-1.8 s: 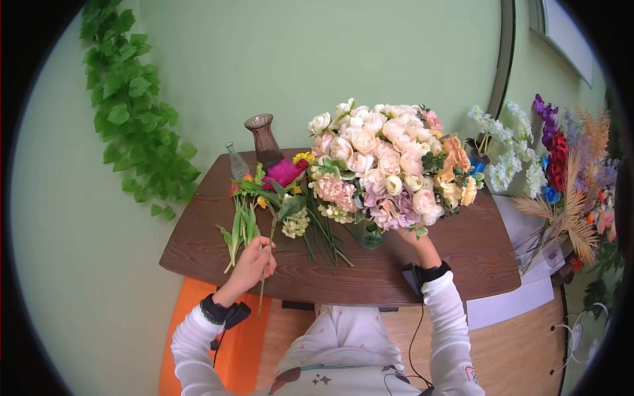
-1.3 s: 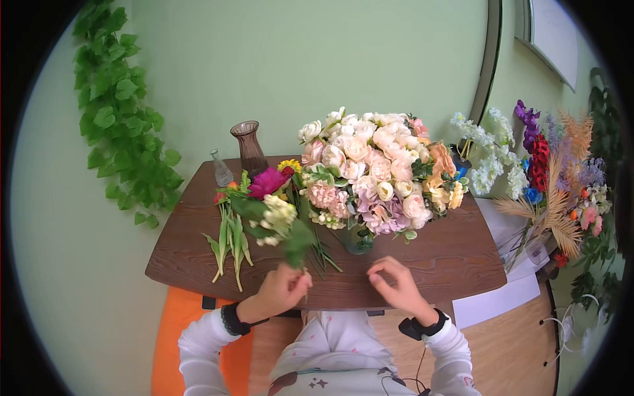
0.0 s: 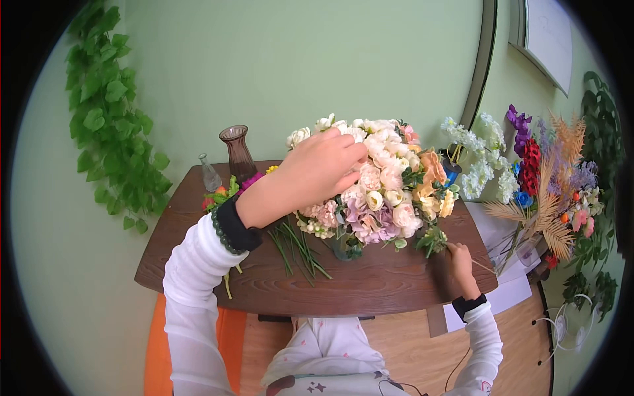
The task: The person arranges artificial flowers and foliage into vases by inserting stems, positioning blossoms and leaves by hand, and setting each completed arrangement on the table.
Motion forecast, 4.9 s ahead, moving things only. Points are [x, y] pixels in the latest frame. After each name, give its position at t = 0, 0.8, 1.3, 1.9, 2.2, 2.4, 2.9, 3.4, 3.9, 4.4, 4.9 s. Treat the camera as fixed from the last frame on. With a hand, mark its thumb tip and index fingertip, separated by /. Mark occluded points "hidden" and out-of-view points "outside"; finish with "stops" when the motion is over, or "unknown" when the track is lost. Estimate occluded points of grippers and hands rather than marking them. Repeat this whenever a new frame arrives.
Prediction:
small white berry sprig with dark leaves: [432, 241] [423, 252] stops
left hand: [356, 173]/[356, 161] [360, 167]/[357, 163] [356, 171]/[357, 160] [342, 170]/[347, 159] [342, 162]/[353, 135] [340, 172]/[351, 141] [342, 179]/[350, 142] [340, 174]/[351, 151] [342, 177]/[355, 158] [342, 179]/[353, 161] [342, 179]/[353, 152]
right hand: [450, 250]/[449, 244] [437, 172]/[427, 149] [387, 184]/[379, 149] [370, 168]/[370, 162] [362, 165]/[365, 160] [367, 164]/[373, 161] [386, 164]/[382, 160] [396, 151]/[388, 140] [381, 161]/[381, 154] [375, 164]/[378, 152] [377, 138]/[379, 115]

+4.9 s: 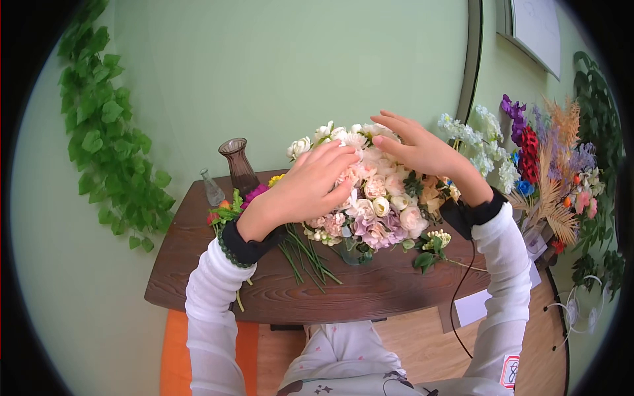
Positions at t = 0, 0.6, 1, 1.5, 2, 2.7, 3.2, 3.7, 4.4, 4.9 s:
small white berry sprig with dark leaves: [432, 247] [432, 247] [432, 247] [432, 247] [432, 250] [437, 246] [444, 248] [465, 245] [505, 253] [501, 251]
left hand: [346, 185]/[355, 157] [350, 181]/[354, 148] [333, 156]/[339, 132] [270, 191]/[266, 174] [327, 245]/[325, 230] unknown
right hand: [377, 142]/[377, 119] [371, 147]/[367, 144] [393, 126]/[384, 119] [480, 205]/[471, 200] [449, 268]/[453, 261] [463, 260]/[462, 258] [473, 256]/[472, 253] [479, 253]/[477, 253] [484, 246]/[476, 241] [479, 247]/[472, 242]

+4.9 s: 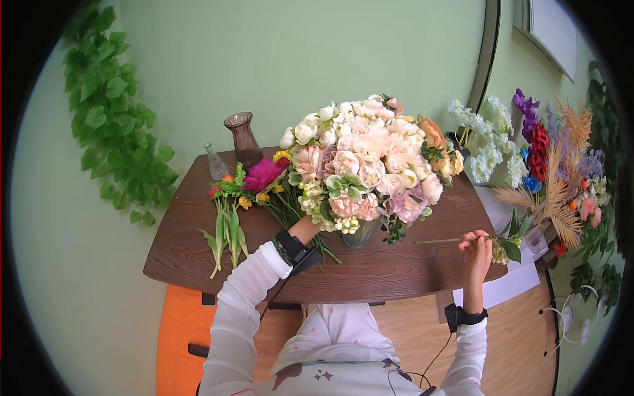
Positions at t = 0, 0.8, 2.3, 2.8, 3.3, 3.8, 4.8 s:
small white berry sprig with dark leaves: [505, 244] [480, 236] [451, 227] stops
large white and green berry sprig: [327, 213] [327, 213] [327, 213] [303, 181] [299, 182] [304, 164] [316, 198]
left hand: [324, 224]/[332, 215] [329, 216]/[336, 204] [322, 214]/[295, 178] [299, 190]/[294, 168] [313, 189]/[286, 150] [302, 163]/[302, 143] [321, 197]/[303, 167]
right hand: [483, 237]/[476, 232] [458, 232]/[452, 229] unknown

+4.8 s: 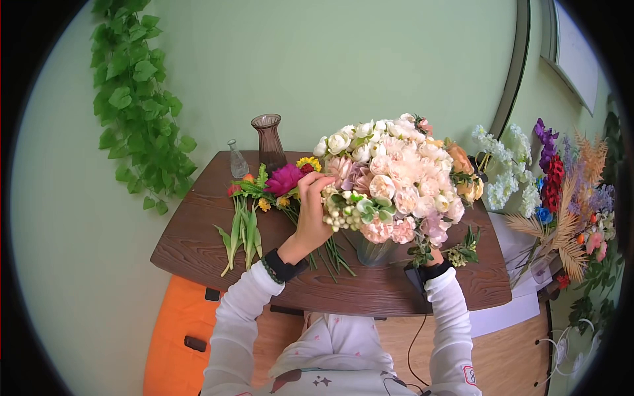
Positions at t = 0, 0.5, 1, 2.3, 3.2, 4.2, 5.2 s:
pastel rose bouquet in glass vase: hidden hidden hidden hidden [393, 186] [390, 185] [415, 189]
large white and green berry sprig: [342, 211] [343, 184] [361, 211] [376, 240] [405, 248] [551, 315] [549, 266]
left hand: [344, 209]/[331, 179] [347, 198]/[329, 176] [362, 213]/[351, 186] [320, 201]/[315, 184] [375, 230]/[375, 213] [362, 242]/[366, 231] [415, 244]/[432, 213]

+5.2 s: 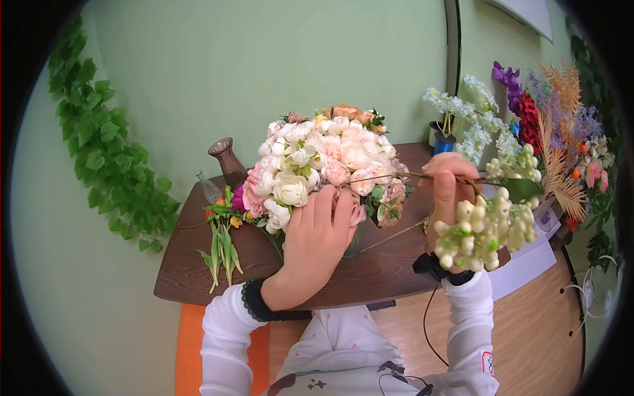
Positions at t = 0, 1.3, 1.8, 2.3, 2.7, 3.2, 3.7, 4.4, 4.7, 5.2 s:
pastel rose bouquet in glass vase: [325, 173] [301, 175] [298, 177] [310, 178] [314, 176] [309, 176] [308, 174] [305, 174] [302, 176] [319, 174]
large white and green berry sprig: [490, 218] [358, 204] [341, 197] [312, 189] [323, 199] [299, 218] [331, 216] [318, 198] [313, 203] [312, 203]
left hand: [348, 227]/[345, 192] [350, 239]/[354, 214] [351, 235]/[360, 218] [345, 229]/[345, 219] [332, 233]/[346, 220] [338, 236]/[347, 210] [333, 248]/[342, 233] [338, 251]/[351, 236] [337, 277]/[344, 270] [329, 220]/[328, 197]
right hand: [436, 171]/[433, 173] [355, 200]/[348, 176] [351, 197]/[348, 166] [336, 198]/[327, 175] [342, 202]/[337, 179] [329, 240]/[301, 203] [366, 228]/[343, 214] [343, 194]/[325, 172] [342, 201]/[323, 179] [343, 203]/[325, 181]

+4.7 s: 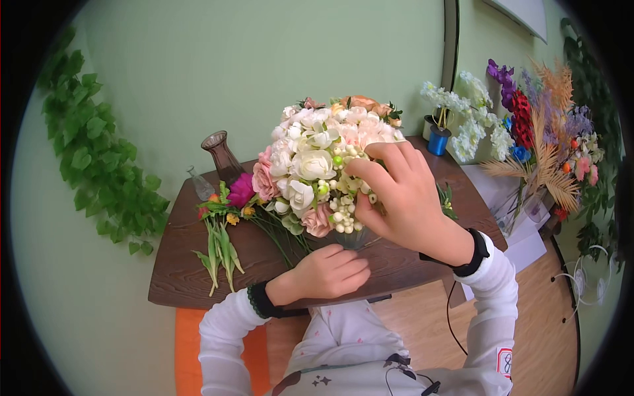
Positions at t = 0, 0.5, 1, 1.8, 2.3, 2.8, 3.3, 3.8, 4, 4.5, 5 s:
large white and green berry sprig: [348, 195] [349, 195] [338, 184] [355, 212] [366, 183] [366, 193] [348, 192] [344, 190] [345, 194] [352, 190] [347, 189]
left hand: [355, 272]/[362, 264] [337, 213]/[335, 190] [340, 223]/[338, 201] [342, 218]/[340, 199] [340, 217]/[338, 200] [344, 229]/[342, 214] [359, 233]/[364, 212] [357, 242]/[361, 238] [358, 247]/[362, 243] [320, 239]/[324, 236] [326, 240]/[333, 235]
right hand: [370, 193]/[355, 169] [373, 195]/[358, 171] [357, 178]/[343, 156] [374, 221]/[360, 206] [368, 160]/[364, 145] [373, 225]/[354, 175] [357, 207]/[351, 168] [352, 203]/[351, 171] [354, 206]/[353, 176] [360, 200]/[362, 172] [359, 202]/[360, 176]

